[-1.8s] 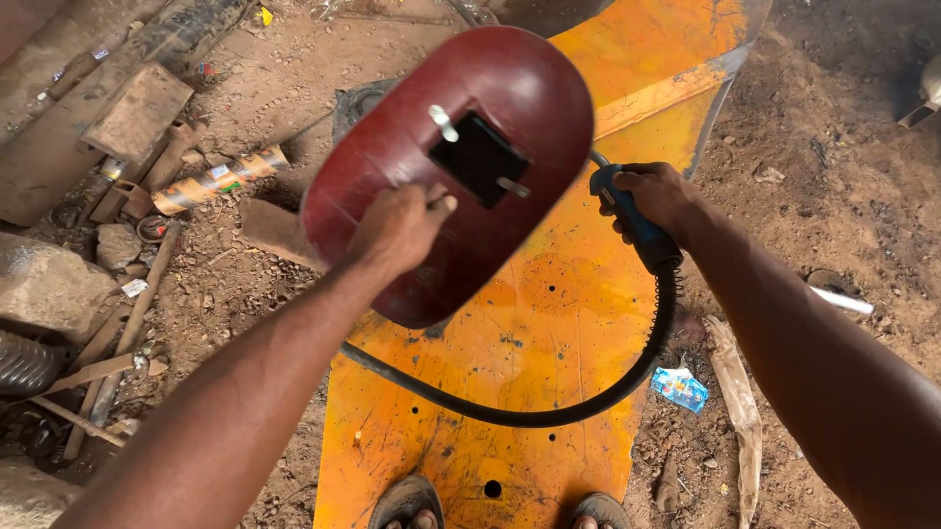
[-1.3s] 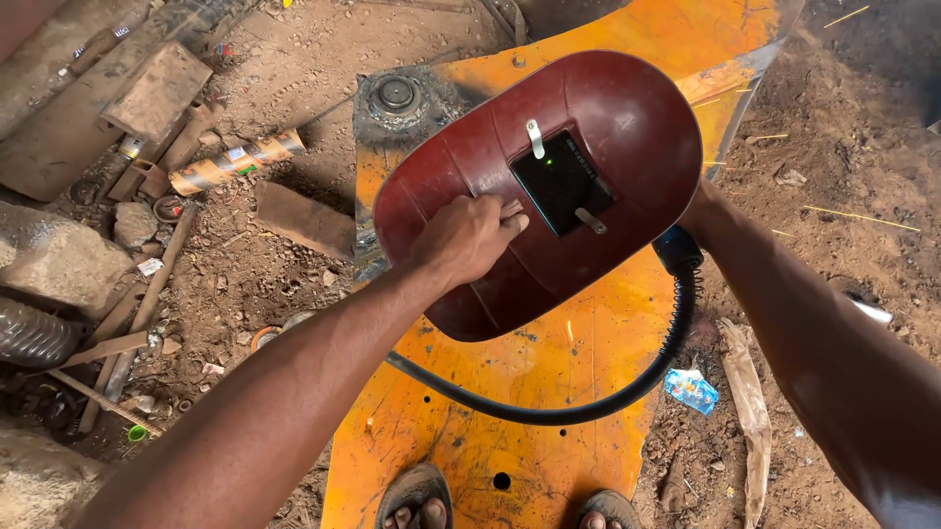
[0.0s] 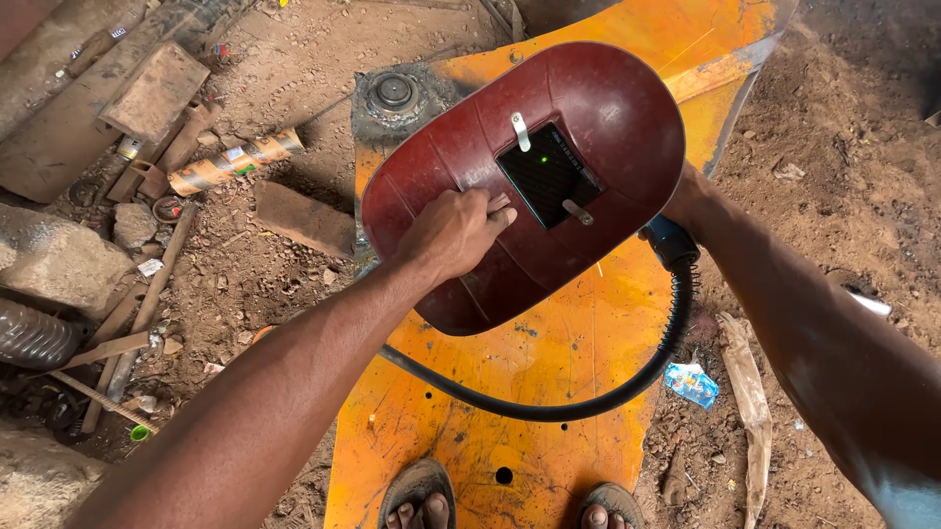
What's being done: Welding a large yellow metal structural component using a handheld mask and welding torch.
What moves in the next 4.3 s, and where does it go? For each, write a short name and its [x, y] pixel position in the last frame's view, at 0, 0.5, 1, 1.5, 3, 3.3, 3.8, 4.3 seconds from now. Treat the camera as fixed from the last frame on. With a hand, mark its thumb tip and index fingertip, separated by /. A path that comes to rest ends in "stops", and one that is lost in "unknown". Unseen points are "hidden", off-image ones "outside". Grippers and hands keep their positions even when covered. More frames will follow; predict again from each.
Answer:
dark red welding mask: [522, 187] [524, 185] [522, 186] [519, 188] [401, 141] [400, 138] [392, 136] [391, 136]
blue-handled welding torch with hose: [662, 235] [661, 235] [660, 236] [659, 235] [643, 209] stops
left hand: [512, 212]/[484, 225] [511, 211]/[484, 223] [511, 213]/[485, 224] [509, 214]/[481, 226] [418, 159]/[387, 177] [417, 161]/[388, 182] [410, 161]/[383, 184] [409, 161]/[380, 179]
right hand: [603, 254]/[599, 258] [608, 267]/[603, 270] [612, 279]/[606, 282] [624, 183]/[616, 191] [633, 168]/[617, 175] stops

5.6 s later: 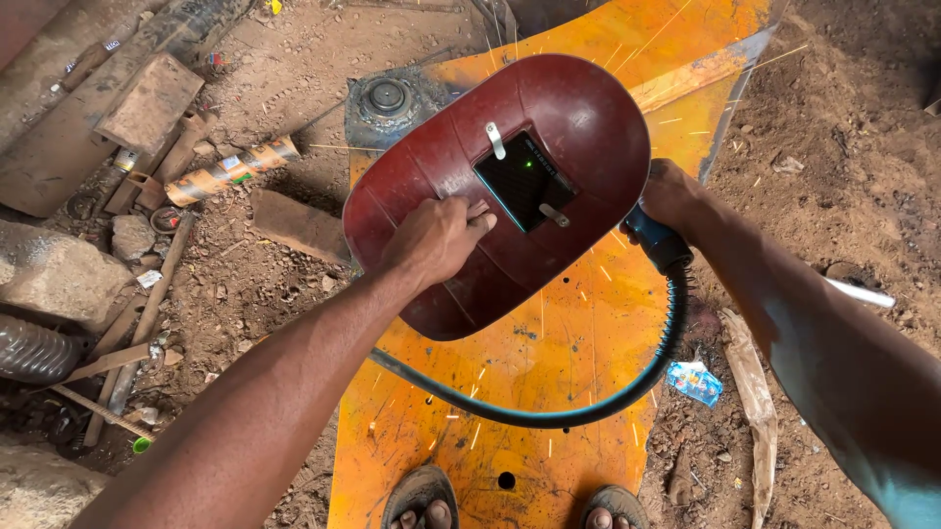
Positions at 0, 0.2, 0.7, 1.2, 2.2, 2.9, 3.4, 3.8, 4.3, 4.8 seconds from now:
dark red welding mask: [497, 195] [498, 198] [498, 196] [499, 197] [496, 196] [497, 196] [498, 195] [496, 195] [410, 143] [394, 143]
blue-handled welding torch with hose: [648, 229] [647, 229] [645, 231] [644, 233] [646, 231] [645, 234] [644, 233] [639, 233] [629, 214] [623, 222]
left hand: [492, 218]/[467, 227] [495, 218]/[467, 229] [494, 219]/[465, 230] [492, 220]/[464, 231] [491, 220]/[464, 233] [494, 218]/[466, 229] [492, 219]/[465, 228] [491, 217]/[467, 227] [433, 173]/[409, 188] [410, 165]/[389, 176]
right hand: [622, 177]/[613, 196] [621, 177]/[612, 198] [613, 180]/[607, 199] [610, 182]/[609, 204] [620, 170]/[609, 195] [613, 177]/[602, 198] [610, 180]/[605, 201] [609, 182]/[602, 199] [614, 179]/[597, 180] [606, 188]/[591, 193]

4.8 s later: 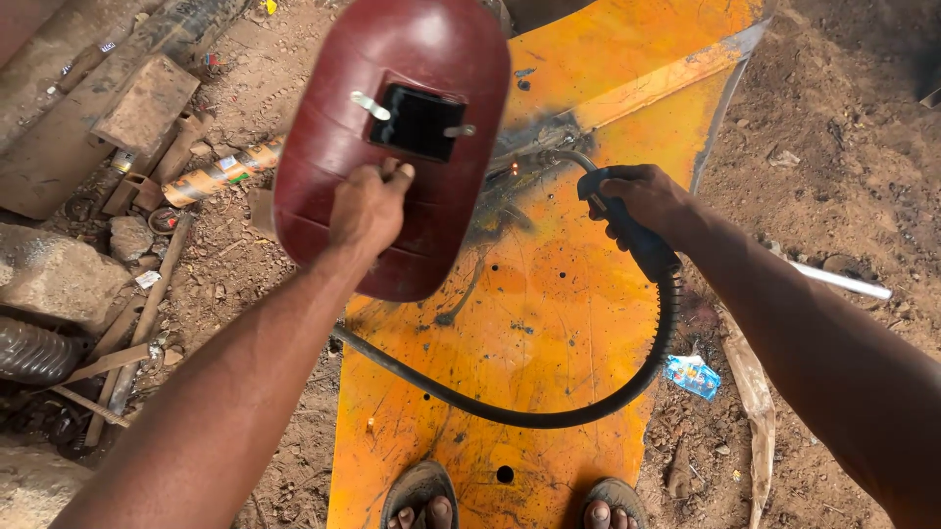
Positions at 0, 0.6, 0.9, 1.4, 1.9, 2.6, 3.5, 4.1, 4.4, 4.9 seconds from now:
dark red welding mask: [393, 143] [494, 196] [491, 198] [490, 193] [488, 193] [376, 136] [493, 198] stops
blue-handled welding torch with hose: [623, 219] [638, 237] [639, 236] [638, 234] [636, 232] [629, 215] [640, 236] stops
left hand: [409, 164]/[389, 176] [487, 217]/[465, 227] [488, 220]/[467, 224] [485, 218]/[466, 221] [484, 217]/[462, 222] [398, 158]/[375, 176] [491, 219]/[468, 225] stops
right hand: [606, 185]/[591, 190] [604, 178]/[601, 202] [612, 179]/[605, 196] [606, 178]/[603, 197] [605, 178]/[604, 199] [611, 182]/[599, 185] [612, 177]/[607, 200] stops

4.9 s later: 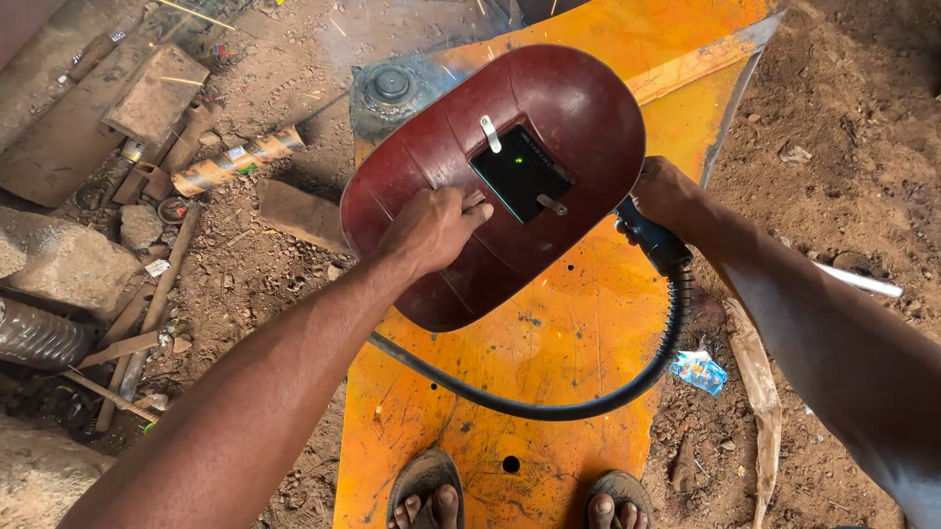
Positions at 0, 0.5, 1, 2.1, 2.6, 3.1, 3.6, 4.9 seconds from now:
dark red welding mask: [493, 187] [492, 186] [493, 187] [491, 186] [492, 187] [494, 187] [491, 187] [309, 121]
blue-handled welding torch with hose: [644, 228] [641, 228] [642, 228] [642, 230] [640, 229] [641, 230] [639, 228] [635, 211]
left hand: [489, 209]/[468, 212] [489, 208]/[467, 212] [490, 209]/[468, 211] [489, 207]/[465, 212] [488, 210]/[461, 224] [490, 209]/[466, 218] [489, 207]/[464, 213] [342, 142]/[321, 171]

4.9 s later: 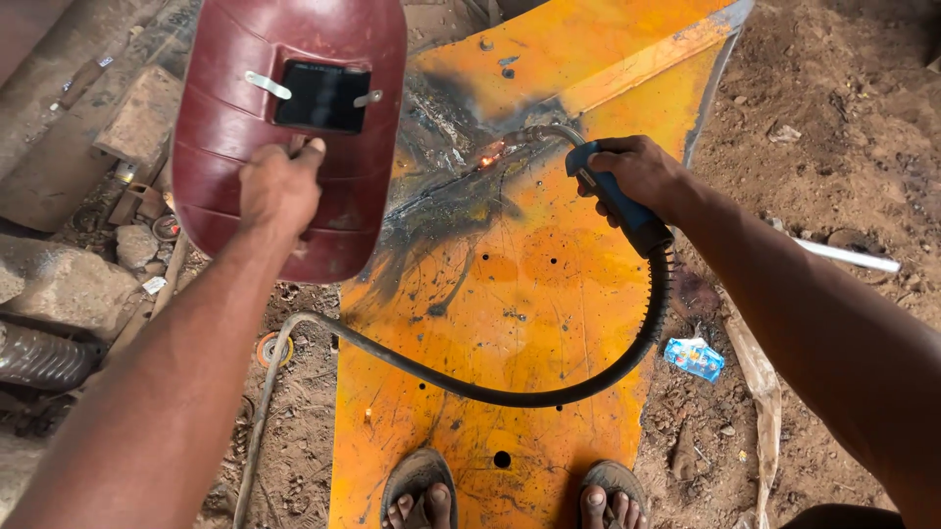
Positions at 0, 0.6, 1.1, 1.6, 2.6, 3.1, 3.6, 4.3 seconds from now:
dark red welding mask: [288, 121] [291, 155] [377, 153] [486, 192] [483, 186] [309, 125] [313, 135] [329, 132]
blue-handled welding torch with hose: [615, 195] [623, 188] [634, 187] [655, 202] [650, 202] [643, 210] [634, 165] [645, 180]
left hand: [321, 139]/[303, 169] [316, 175]/[297, 189] [395, 176]/[374, 179] [477, 215]/[452, 240] [475, 210]/[448, 236] [338, 145]/[336, 177] [338, 152]/[330, 184] [348, 150]/[329, 183]
right hand: [595, 158]/[583, 161] [598, 152]/[586, 160] [610, 152]/[599, 161] [616, 160]/[613, 172] [619, 151]/[610, 169] [630, 171]/[618, 182] [619, 128]/[610, 124] [621, 146]/[612, 156]

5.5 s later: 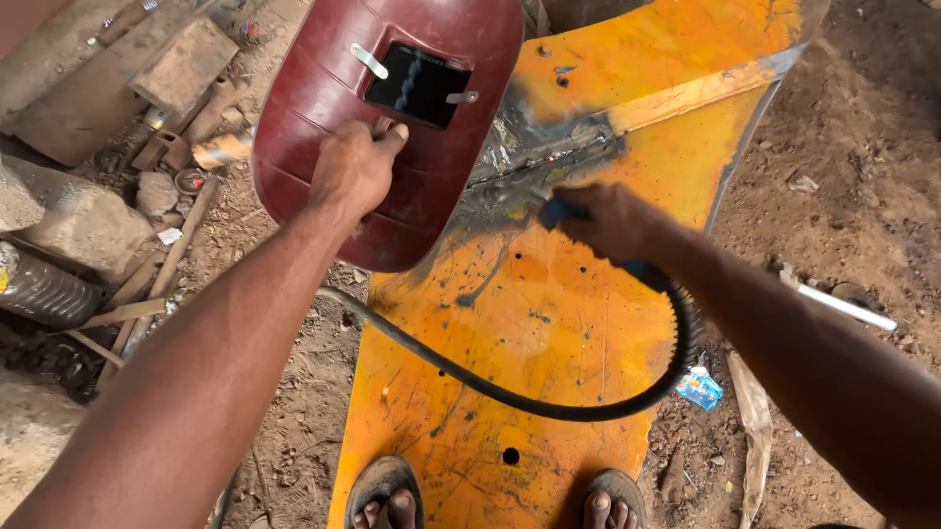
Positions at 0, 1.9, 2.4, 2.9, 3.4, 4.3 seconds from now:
dark red welding mask: [388, 106] [476, 104] [384, 92] [365, 92] [377, 101] [539, 176]
blue-handled welding torch with hose: [595, 238] hidden [695, 170] [692, 175] [685, 184] [704, 208]
left hand: [405, 129]/[378, 150] [467, 143]/[454, 154] [402, 117]/[380, 124] [387, 111]/[362, 139] [397, 117]/[370, 144] [531, 195]/[502, 219]

